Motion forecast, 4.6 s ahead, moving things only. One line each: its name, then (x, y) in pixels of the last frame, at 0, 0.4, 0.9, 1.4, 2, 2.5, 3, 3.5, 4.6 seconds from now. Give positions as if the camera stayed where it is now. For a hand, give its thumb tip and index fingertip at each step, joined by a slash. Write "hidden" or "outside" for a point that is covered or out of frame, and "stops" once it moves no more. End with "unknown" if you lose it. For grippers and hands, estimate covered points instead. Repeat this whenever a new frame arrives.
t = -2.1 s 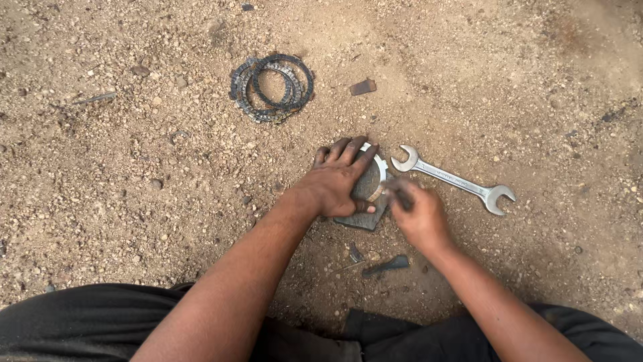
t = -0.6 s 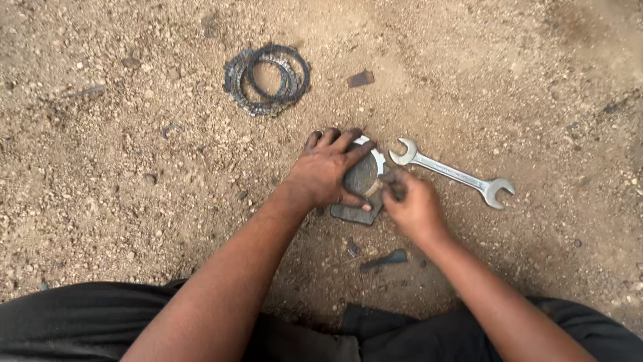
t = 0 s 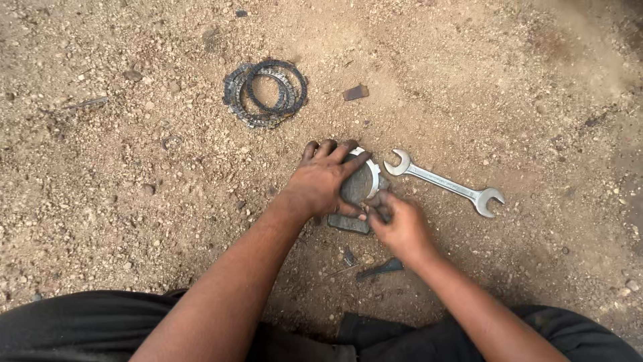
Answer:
small dark scraper blade: (378, 206) (382, 195) (385, 193) (391, 187) (383, 197) (379, 200) (378, 203) (376, 205) (388, 189)
right hand: (373, 208)/(371, 203) (375, 209)/(369, 200) (379, 203)/(376, 193) (382, 196)/(378, 189) (378, 205)/(377, 194) (374, 204)/(373, 196) (377, 206)/(375, 198) (375, 205)/(375, 200) (381, 198)/(379, 187)

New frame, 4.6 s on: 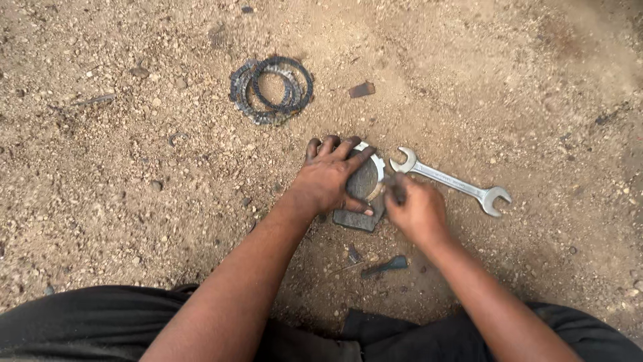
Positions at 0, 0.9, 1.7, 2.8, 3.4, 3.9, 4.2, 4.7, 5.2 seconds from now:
small dark scraper blade: (393, 187) (386, 196) (389, 188) (388, 188) (381, 204) stops
left hand: (366, 222)/(373, 148) (365, 222)/(375, 148) (350, 216)/(373, 153) (360, 213)/(385, 151) stops
right hand: (386, 195)/(384, 184) (383, 195)/(381, 183) (392, 198)/(388, 173) (393, 197)/(384, 176) (381, 200)/(375, 193) (377, 209)/(375, 198) (380, 202)/(374, 188) stops

